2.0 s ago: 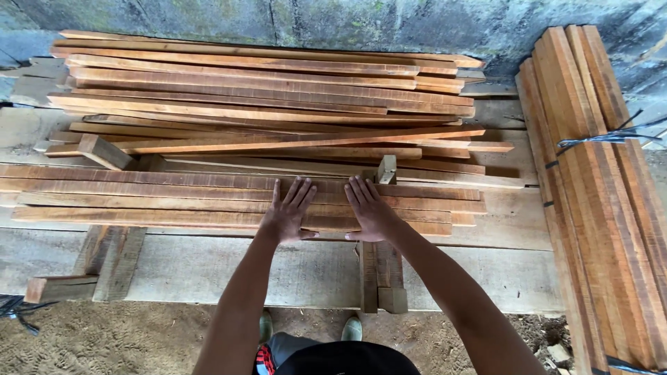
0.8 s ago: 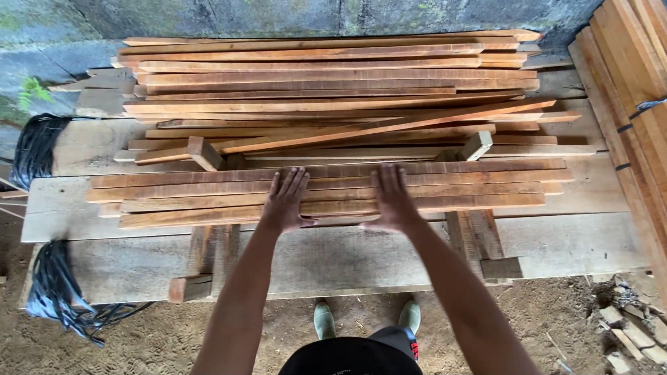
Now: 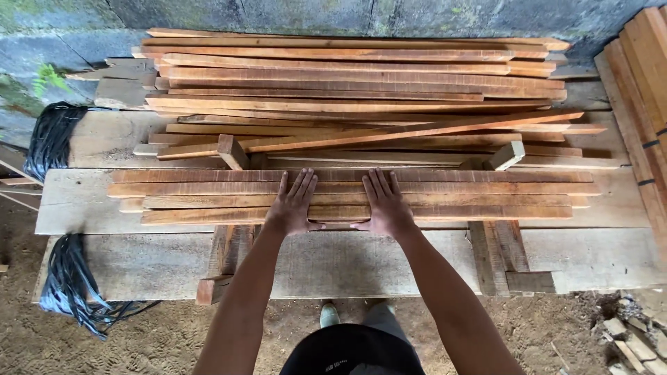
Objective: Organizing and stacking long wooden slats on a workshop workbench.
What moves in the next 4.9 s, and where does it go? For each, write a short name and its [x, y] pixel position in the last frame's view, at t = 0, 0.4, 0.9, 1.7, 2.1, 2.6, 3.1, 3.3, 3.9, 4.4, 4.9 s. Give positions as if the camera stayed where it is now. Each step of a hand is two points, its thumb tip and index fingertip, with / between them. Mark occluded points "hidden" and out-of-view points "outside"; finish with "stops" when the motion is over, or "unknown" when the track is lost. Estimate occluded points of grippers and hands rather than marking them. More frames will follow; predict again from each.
left hand: [320, 228]/[315, 177] [321, 228]/[312, 174] [305, 227]/[310, 174] [229, 231]/[221, 182] [213, 231]/[201, 183] [213, 230]/[205, 179] [220, 226]/[203, 184] [216, 232]/[199, 196] [184, 240]/[160, 216] [182, 242]/[157, 215] [161, 219]/[132, 205]
right hand: [357, 223]/[363, 177] [352, 222]/[360, 176] [356, 224]/[362, 175] [273, 232]/[275, 180] [273, 230]/[274, 181] [275, 227]/[273, 179] [273, 226]/[277, 184] [278, 227]/[283, 196] [275, 222]/[287, 200] [274, 224]/[288, 202] [287, 202]/[288, 191]

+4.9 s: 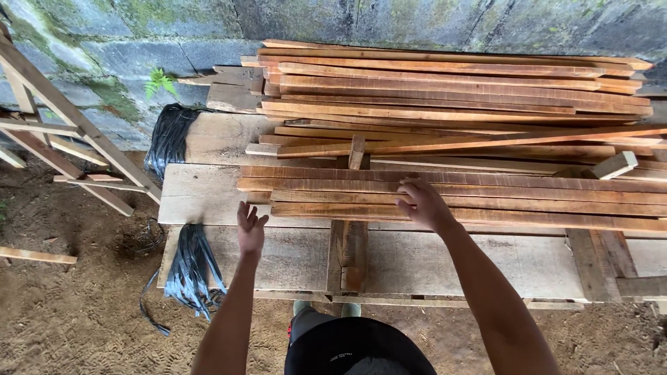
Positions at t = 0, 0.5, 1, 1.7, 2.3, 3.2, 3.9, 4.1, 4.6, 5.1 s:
left hand: [268, 215]/[241, 200] [262, 213]/[242, 197] [256, 213]/[240, 195] [254, 228]/[248, 197] [269, 233]/[268, 201] [273, 228]/[271, 199] [248, 216]/[233, 189] [250, 211]/[237, 184] [246, 215]/[240, 183] [246, 219]/[247, 187]
right hand: [397, 203]/[398, 192] [408, 207]/[405, 194] [406, 207]/[406, 194] [411, 212]/[416, 194] [419, 211]/[423, 196] [409, 210]/[410, 194] [406, 199]/[408, 186] [406, 197]/[405, 186] [411, 200]/[410, 186] [416, 199]/[416, 185]

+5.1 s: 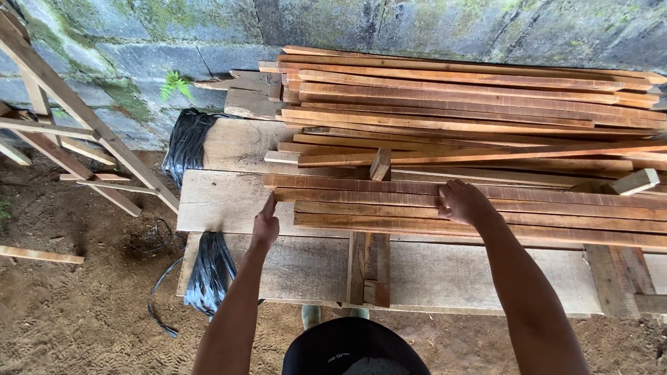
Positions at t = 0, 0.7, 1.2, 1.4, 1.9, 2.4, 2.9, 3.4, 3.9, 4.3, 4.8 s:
long wooden slat: [507, 205] [516, 208] stops
long wooden slat: [498, 193] [498, 193] [498, 193] [498, 193] [506, 194] [507, 194] [520, 198] [519, 196] stops
left hand: [272, 224]/[273, 191] [286, 226]/[293, 192] [288, 226]/[298, 192] [282, 215]/[287, 191] [285, 210]/[269, 175] [289, 215]/[275, 179] [292, 218]/[293, 183] [295, 221]/[299, 184] [338, 198]/[340, 177] [358, 234]/[357, 188] [360, 233]/[357, 185]
right hand: [443, 209]/[443, 194] [457, 212]/[461, 199] [455, 211]/[461, 198] [432, 211]/[437, 196] [420, 194]/[425, 180] [423, 190]/[428, 186] [441, 193]/[444, 188] [441, 191]/[442, 188] [428, 201]/[438, 182] [411, 233]/[426, 186] [413, 233]/[428, 188]

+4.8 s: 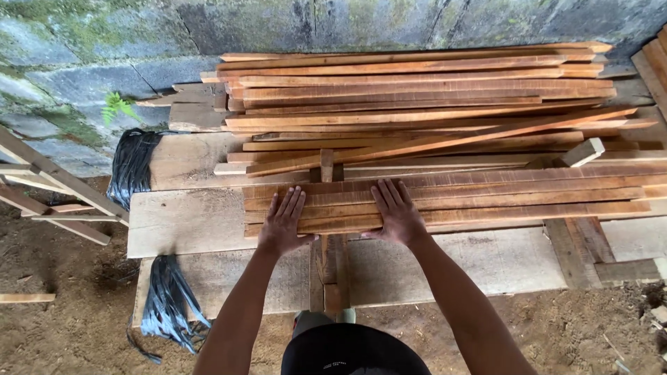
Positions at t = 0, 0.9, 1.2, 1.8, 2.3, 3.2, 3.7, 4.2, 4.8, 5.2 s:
long wooden slat: [448, 218] [448, 218] [448, 218] [448, 218] [448, 218] [448, 218] [453, 213] [459, 230] [463, 255] [461, 255]
left hand: [313, 240]/[304, 192] [313, 239]/[302, 194] [340, 237]/[335, 196] [373, 232]/[372, 180] [372, 233]/[372, 180] [377, 230]/[398, 189] [378, 225]/[403, 187] [383, 240]/[403, 202] [386, 261]/[409, 225] [392, 263]/[389, 245]
right hand: [365, 233]/[372, 187] [364, 235]/[368, 188] [365, 236]/[371, 185] [468, 225]/[464, 177] [516, 220]/[513, 178] [516, 216]/[510, 183] [518, 217]/[508, 182] [523, 230]/[514, 196] [527, 252]/[519, 222] [523, 262]/[525, 244]

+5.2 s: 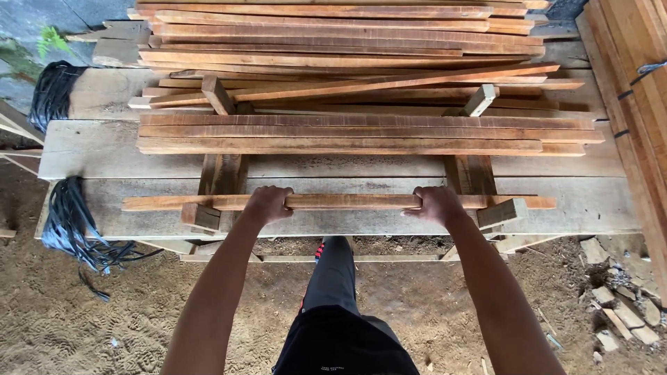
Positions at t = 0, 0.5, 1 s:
left hand: [291, 213]/[292, 197] [333, 217]/[329, 205] [290, 209]/[288, 194]
right hand: [408, 215]/[415, 199] [371, 217]/[375, 204] [417, 208]/[421, 196]

